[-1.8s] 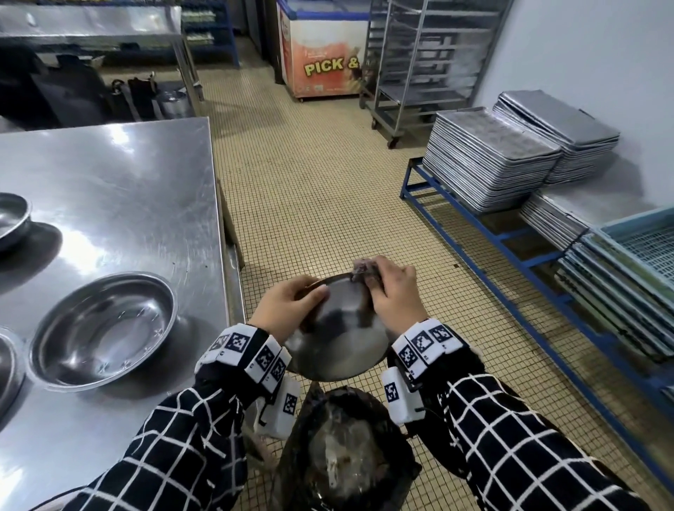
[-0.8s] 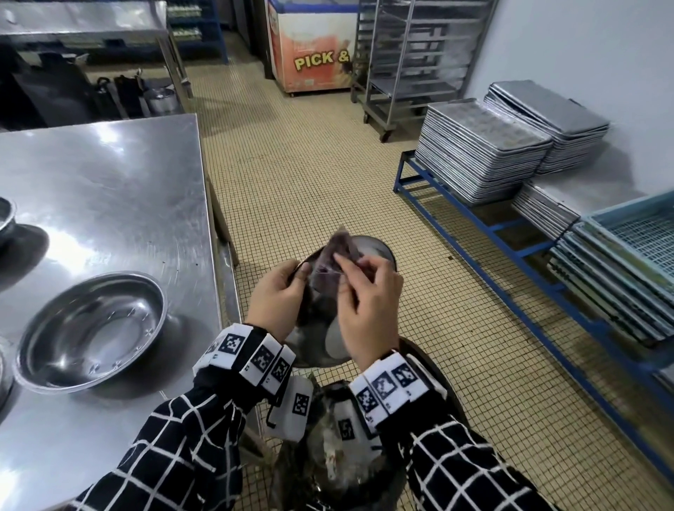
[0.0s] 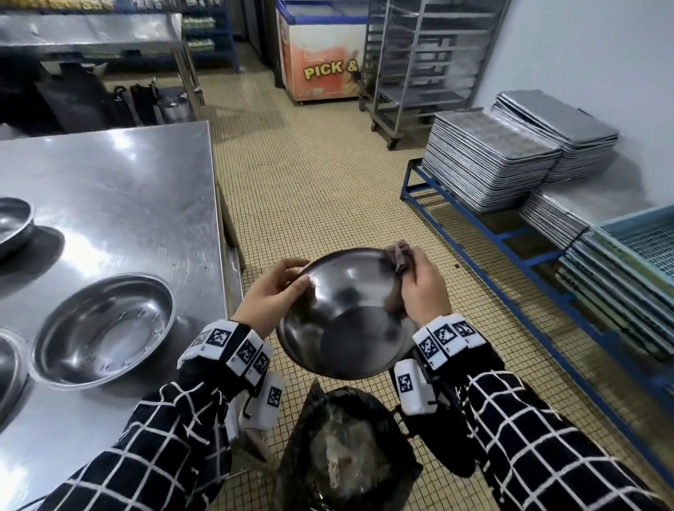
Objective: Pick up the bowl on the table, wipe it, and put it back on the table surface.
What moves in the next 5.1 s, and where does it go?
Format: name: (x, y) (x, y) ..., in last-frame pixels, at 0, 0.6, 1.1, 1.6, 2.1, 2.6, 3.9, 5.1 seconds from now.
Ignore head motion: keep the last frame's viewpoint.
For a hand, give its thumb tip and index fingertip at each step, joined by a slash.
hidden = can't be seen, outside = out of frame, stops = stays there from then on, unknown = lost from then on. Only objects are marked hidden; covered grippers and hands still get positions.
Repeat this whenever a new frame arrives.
steel bowl with sticker: (345, 313) (344, 316) (345, 304) (363, 301) (351, 343) (345, 313) (346, 326) (344, 311)
small purple-gray cloth: (399, 256) (355, 256) (387, 264) (441, 283) (380, 277) (362, 271) (420, 308) (375, 274)
left hand: (308, 278)/(310, 269) (319, 262)/(323, 276) (316, 258)/(321, 272) (311, 265)/(321, 277) (332, 282)/(336, 281) (328, 265)/(332, 269) (297, 281)/(303, 282) (314, 274)/(322, 281)
right hand: (407, 264)/(402, 254) (365, 271)/(361, 253) (378, 276)/(382, 254) (440, 285)/(433, 281) (385, 280)/(385, 287) (367, 281)/(372, 267) (422, 306)/(412, 302) (375, 289)/(381, 266)

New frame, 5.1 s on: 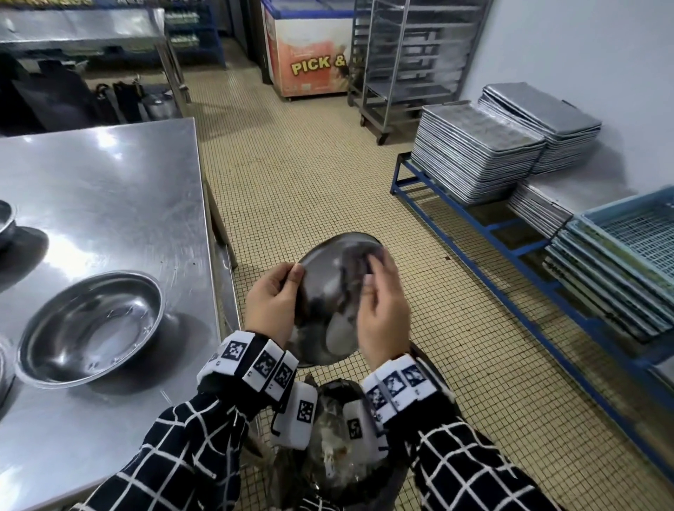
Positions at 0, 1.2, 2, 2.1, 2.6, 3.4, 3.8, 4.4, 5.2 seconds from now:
steel bowl with sticker: (332, 300) (343, 312) (339, 297) (344, 293) (343, 283) (345, 289) (331, 283) (326, 257) (376, 236)
small purple-gray cloth: (361, 263) (373, 235) (360, 239) (365, 225) (419, 273) (338, 213) (390, 232) (402, 278) (464, 254)
left hand: (301, 265)/(309, 271) (312, 266)/(319, 283) (302, 247)/(309, 268) (307, 247)/(313, 270) (277, 261)/(283, 259) (299, 241)/(312, 255) (281, 241)/(295, 257) (248, 211)/(269, 244) (345, 242)/(339, 251)
right hand: (361, 277)/(367, 255) (375, 250)/(376, 243) (349, 272)/(354, 246) (344, 261)/(359, 229) (423, 252)/(410, 260) (351, 235)/(356, 220) (370, 252)/(372, 243) (411, 269)/(390, 289) (438, 263)/(446, 249)

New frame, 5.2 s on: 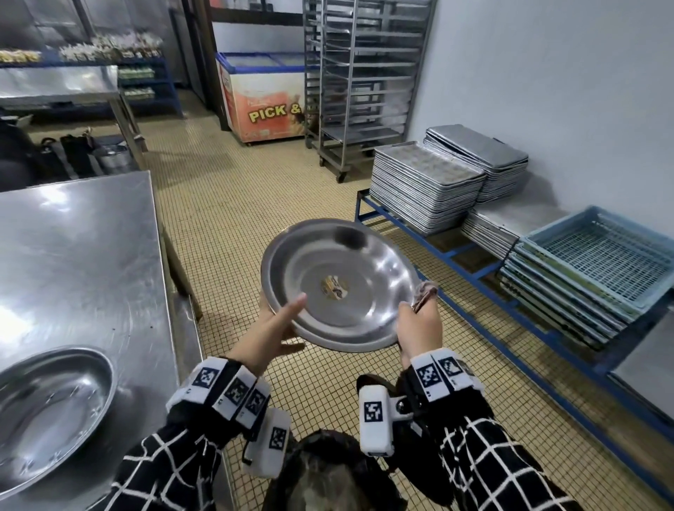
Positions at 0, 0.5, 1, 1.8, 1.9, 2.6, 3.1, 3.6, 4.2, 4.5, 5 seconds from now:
steel bowl with sticker: (340, 284) (293, 299) (312, 303) (311, 255) (313, 261) (331, 244) (319, 274) (289, 269) (268, 289) (264, 292) (252, 269)
small purple-gray cloth: (424, 294) (379, 312) (280, 312) (301, 306) (303, 328) (340, 295) (400, 278) (380, 308) (267, 335) (287, 340) (303, 352)
left hand: (309, 296)/(304, 304) (250, 305)/(254, 297) (260, 293)/(265, 287) (262, 292)/(266, 280) (265, 295)/(269, 281) (299, 284)/(294, 268) (281, 308)/(279, 305) (254, 334)/(250, 310) (233, 318)/(248, 332) (215, 301)/(229, 326) (211, 301)/(226, 321)
right hand: (402, 305)/(408, 291) (370, 313)/(370, 306) (301, 337)/(281, 326) (317, 328)/(308, 318) (317, 341)/(307, 337) (333, 319)/(327, 290) (376, 291)/(397, 265) (358, 309)/(370, 302) (251, 351)/(272, 319) (274, 367)/(290, 337) (283, 363)/(314, 325)

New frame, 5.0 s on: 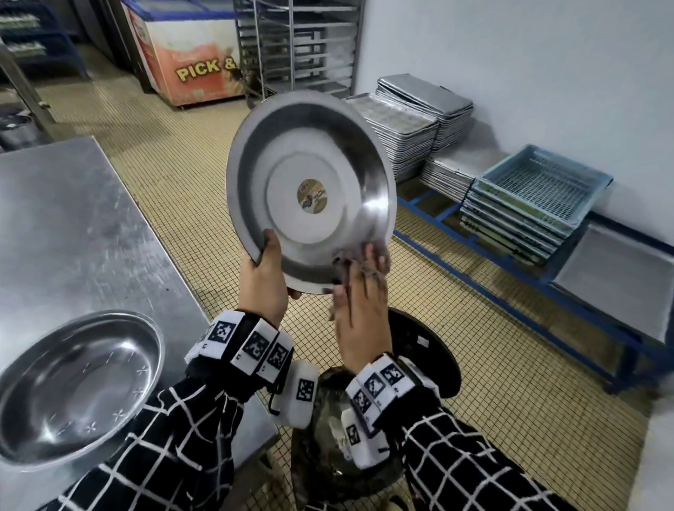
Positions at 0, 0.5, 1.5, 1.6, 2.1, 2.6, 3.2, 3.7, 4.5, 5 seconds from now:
steel bowl with sticker: (312, 193) (336, 222) (338, 217) (334, 218) (311, 188) (328, 215) (318, 186) (309, 210) (312, 187) (338, 227)
small purple-gray cloth: (358, 268) (424, 219) (323, 267) (335, 262) (324, 252) (403, 172) (410, 200) (304, 260) (330, 253) (406, 199)
left hand: (277, 227)/(291, 245) (286, 232)/(288, 234) (291, 239)/(299, 251) (288, 243)/(295, 249) (277, 216)/(283, 225) (282, 242)/(278, 237) (326, 242)/(306, 236) (275, 237)/(272, 236) (288, 220)/(274, 204) (291, 236)/(300, 236)
right hand: (345, 278)/(361, 244) (405, 228)/(410, 219) (333, 308)/(315, 282) (349, 289)/(335, 269) (325, 285)/(304, 266) (391, 193)/(394, 174) (389, 209)/(400, 191) (317, 286)/(304, 261) (333, 286)/(324, 255) (391, 222)/(391, 214)

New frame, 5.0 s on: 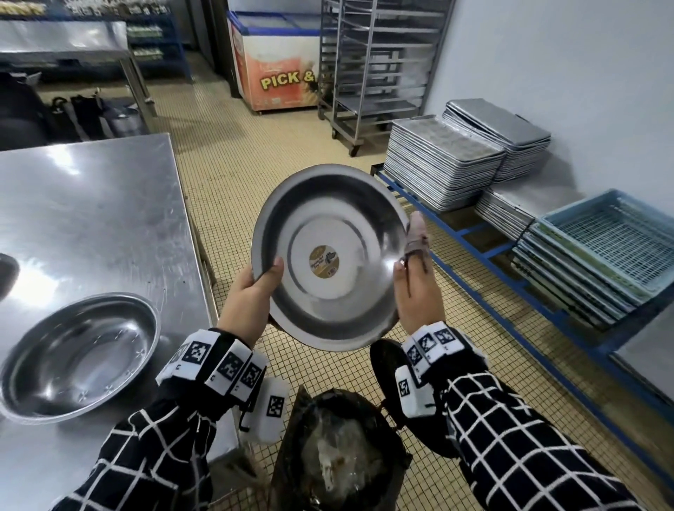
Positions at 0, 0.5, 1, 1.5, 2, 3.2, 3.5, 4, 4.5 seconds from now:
steel bowl with sticker: (330, 257) (328, 225) (281, 221) (305, 257) (299, 227) (325, 194) (285, 190) (301, 217) (301, 227)
small purple-gray cloth: (417, 238) (415, 256) (383, 270) (343, 285) (308, 295) (401, 247) (372, 265) (293, 267) (347, 251)
left hand: (279, 259)/(290, 260) (294, 268)/(271, 236) (263, 264)/(261, 263) (260, 261)/(268, 270) (258, 246)/(262, 236) (325, 272)/(294, 244) (275, 258)/(272, 248) (251, 242)/(256, 252) (256, 246)/(260, 249)
right hand: (395, 260)/(400, 251) (390, 259)/(416, 242) (379, 264)/(369, 265) (331, 309)/(332, 288) (309, 313)/(302, 296) (386, 241)/(392, 246) (386, 249)/(381, 242) (290, 295)/(294, 271) (338, 275)/(339, 256)

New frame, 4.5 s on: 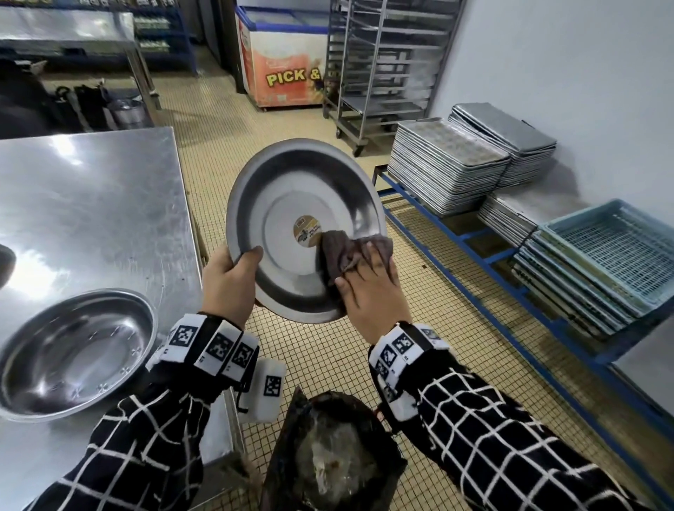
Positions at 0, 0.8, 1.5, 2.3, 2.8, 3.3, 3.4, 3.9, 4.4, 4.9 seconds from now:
steel bowl with sticker: (305, 230) (319, 259) (320, 262) (321, 271) (328, 273) (327, 272) (328, 267) (325, 267) (324, 244) (319, 274)
small purple-gray cloth: (351, 255) (397, 243) (398, 259) (400, 250) (401, 256) (403, 254) (406, 250) (402, 252) (392, 263) (398, 249)
left hand: (258, 247)/(262, 251) (263, 266)/(267, 269) (273, 273)/(280, 278) (253, 249)/(277, 252) (272, 268)/(288, 273) (266, 257)/(290, 261) (271, 262)/(288, 266) (259, 256)/(281, 259) (292, 264)/(306, 277) (248, 266)/(262, 268)
right hand: (341, 279)/(342, 260) (401, 256)/(399, 259) (395, 261)/(396, 252) (397, 260)/(394, 257) (403, 266)/(405, 266) (406, 258)/(406, 254) (407, 256)/(408, 255) (396, 260)/(398, 254) (388, 271)/(396, 265) (401, 258)/(401, 253)

